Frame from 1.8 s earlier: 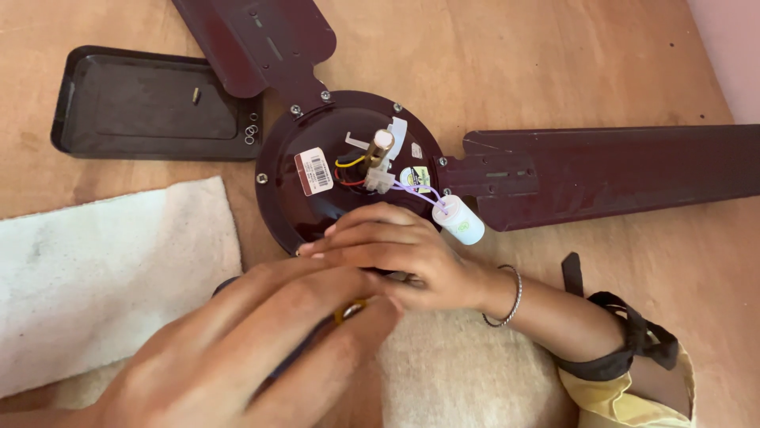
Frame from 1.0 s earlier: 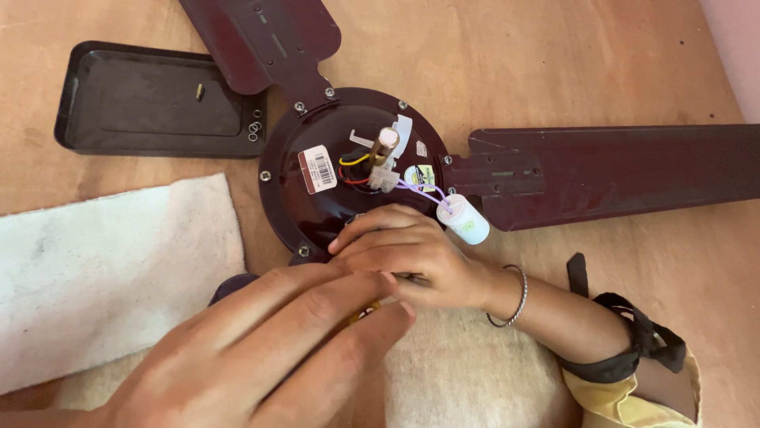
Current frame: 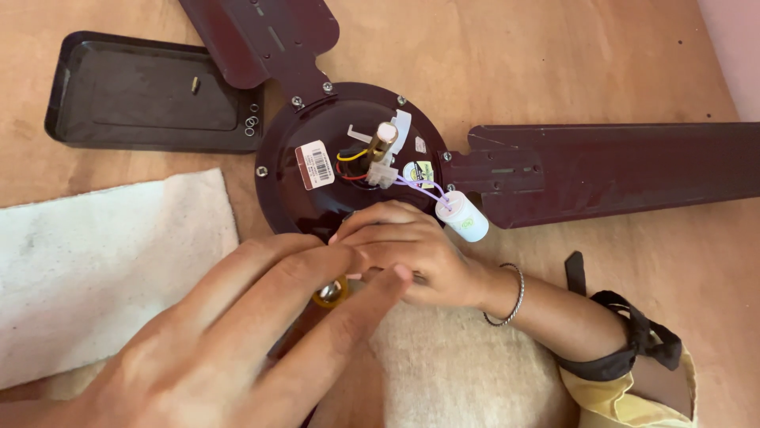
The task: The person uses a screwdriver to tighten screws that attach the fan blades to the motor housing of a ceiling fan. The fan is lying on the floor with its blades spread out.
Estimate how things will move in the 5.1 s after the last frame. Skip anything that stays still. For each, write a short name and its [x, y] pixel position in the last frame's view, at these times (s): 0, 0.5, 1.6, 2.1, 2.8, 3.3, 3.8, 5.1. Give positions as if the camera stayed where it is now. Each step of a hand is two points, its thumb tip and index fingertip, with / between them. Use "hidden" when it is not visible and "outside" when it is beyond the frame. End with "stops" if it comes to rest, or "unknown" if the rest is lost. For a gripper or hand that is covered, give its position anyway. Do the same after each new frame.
yellow screwdriver: [331, 291] hidden [351, 295] [354, 291] [359, 286] [360, 322] [370, 366] [279, 89]
left hand: [329, 350]/[379, 269] [349, 340]/[387, 270] [326, 355]/[405, 249] [327, 340]/[383, 280] [351, 294]/[357, 250] [319, 334]/[361, 286] [342, 411]/[355, 364] [266, 71]/[249, 68]
right hand: [360, 278]/[354, 262] [368, 266]/[351, 248] [365, 279]/[357, 263] [362, 280]/[354, 254] [364, 272]/[355, 250] [359, 275]/[352, 252] [385, 262]/[346, 269] [358, 292]/[333, 284]

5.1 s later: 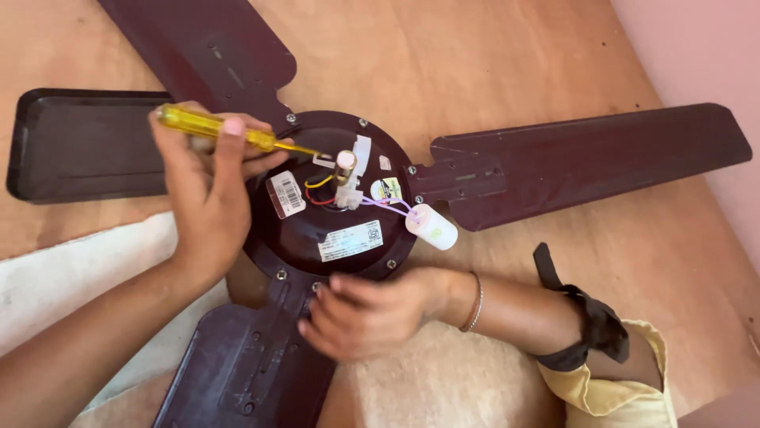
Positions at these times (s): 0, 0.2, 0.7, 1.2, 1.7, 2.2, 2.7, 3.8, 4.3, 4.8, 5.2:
yellow screwdriver: [243, 134] [240, 135] [242, 138] [197, 84] [222, 58] [234, 66] [238, 68] [259, 63] [278, 67] [272, 112] [276, 93]
left hand: [229, 120]/[212, 119] [231, 126]/[212, 114] [229, 129]/[210, 110] [172, 59]/[161, 44] [249, 51]/outside [268, 76]/[217, 14] [270, 81]/[221, 24] [287, 79]/[240, 32] [311, 80]/[244, 16] [321, 53]/[275, 50] [289, 14]/[257, 42]
right hand: [343, 319]/[317, 315] [350, 324]/[353, 348] [288, 58]/[275, 28] [275, 142]/[268, 50] [290, 130]/[256, 108] [292, 131]/[265, 113] [288, 133]/[262, 116] [292, 137]/[268, 88] [280, 133]/[270, 116] [275, 134]/[266, 120] [276, 133]/[263, 108]

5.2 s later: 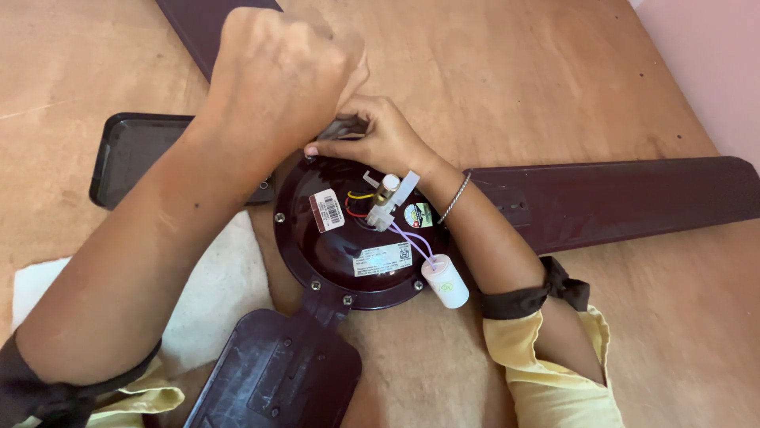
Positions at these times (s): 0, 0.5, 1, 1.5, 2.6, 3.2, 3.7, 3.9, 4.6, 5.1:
yellow screwdriver: [326, 117] [331, 97] [337, 77] [348, 86] hidden [326, 94] [329, 112] stops
left hand: [340, 53]/[313, 75] [338, 70]/[335, 53] [380, 36]/[376, 31] [408, 63]/[369, 117] [323, 25]/[322, 82] [365, 100]/[344, 86] [330, 133]/[352, 114] [339, 118]/[345, 91] [355, 111]/[324, 71] [330, 116]/[365, 68]
right hand: [318, 151]/[310, 129] [328, 143]/[321, 127] [329, 141]/[323, 111] [326, 143]/[327, 97] [326, 144]/[319, 117] [322, 142]/[317, 111] [318, 146]/[315, 132] [320, 147]/[310, 122] [328, 146]/[329, 134] [322, 146]/[312, 126]

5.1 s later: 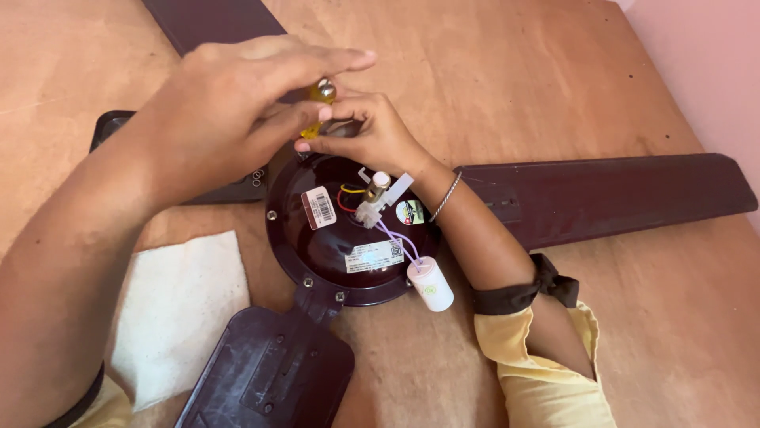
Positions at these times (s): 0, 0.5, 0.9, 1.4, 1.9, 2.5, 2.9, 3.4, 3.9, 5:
yellow screwdriver: [316, 109] [298, 104] [306, 115] [302, 107] [285, 108] [296, 103] [300, 101] [297, 104] [294, 93] [303, 96]
left hand: [318, 116]/[352, 67] [335, 83]/[273, 72] [303, 114]/[329, 70] [340, 114]/[292, 61] [318, 96]/[263, 70] [296, 99]/[301, 58] [331, 99]/[273, 59] [319, 84]/[277, 65] [318, 80]/[310, 30] [298, 67]/[332, 36]

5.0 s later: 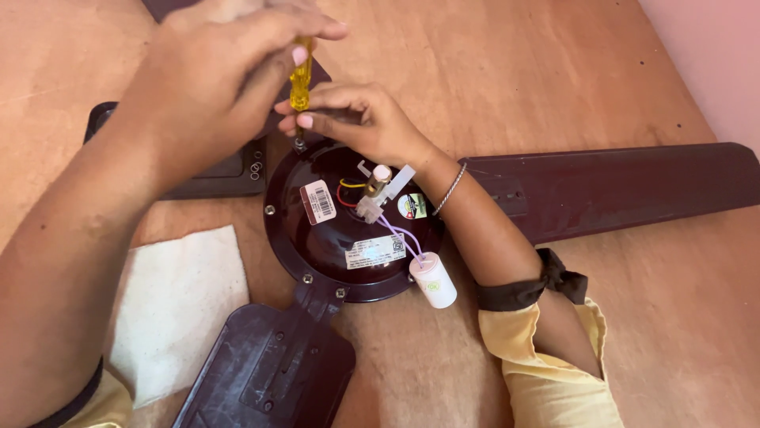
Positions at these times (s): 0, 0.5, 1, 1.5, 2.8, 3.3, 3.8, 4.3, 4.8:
yellow screwdriver: [300, 83] [297, 79] [304, 92] [275, 70] [262, 131] [187, 129] [300, 52] [308, 64] [308, 69]
left hand: [295, 51]/[331, 18] [336, 83]/[326, 18] [284, 73]/[323, 30] [272, 21]/[277, 12] [291, 143]/[284, 128] [203, 155]/[179, 124] [307, 29]/[284, 34] [318, 41]/[294, 45] [317, 48]/[299, 51]
right hand: [307, 123]/[288, 112] [309, 132]/[299, 107] [313, 142]/[288, 122] [307, 149]/[292, 130] [313, 134]/[287, 103] [333, 115]/[309, 88] [322, 116]/[303, 90] [327, 122]/[294, 100] [329, 124]/[298, 108]

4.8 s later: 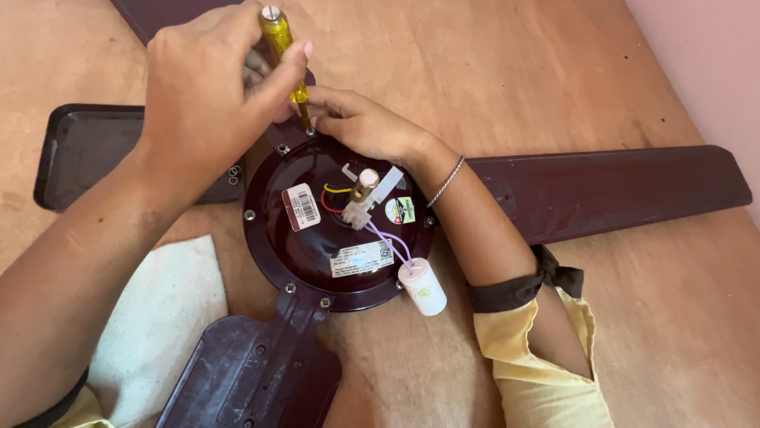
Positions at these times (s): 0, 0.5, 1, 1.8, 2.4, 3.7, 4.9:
yellow screwdriver: [291, 69] [298, 72] [316, 84] [346, 71] [318, 71] [322, 75] [331, 54]
maroon fan blade: [160, 12] [160, 12] [160, 12] [160, 12] [160, 12] [134, 30] [120, 33]
left hand: [301, 47]/[281, 50] [301, 59]/[299, 21] [316, 69]/[351, 27] [360, 85]/[343, 45] [336, 55]/[349, 14] [335, 54]/[361, 28] [350, 32]/[316, 10]
right hand: [315, 125]/[282, 108] [319, 142]/[292, 134] [307, 141]/[294, 142] [334, 124]/[321, 119] [308, 130]/[300, 131] [303, 134]/[291, 138] [312, 136]/[301, 130]

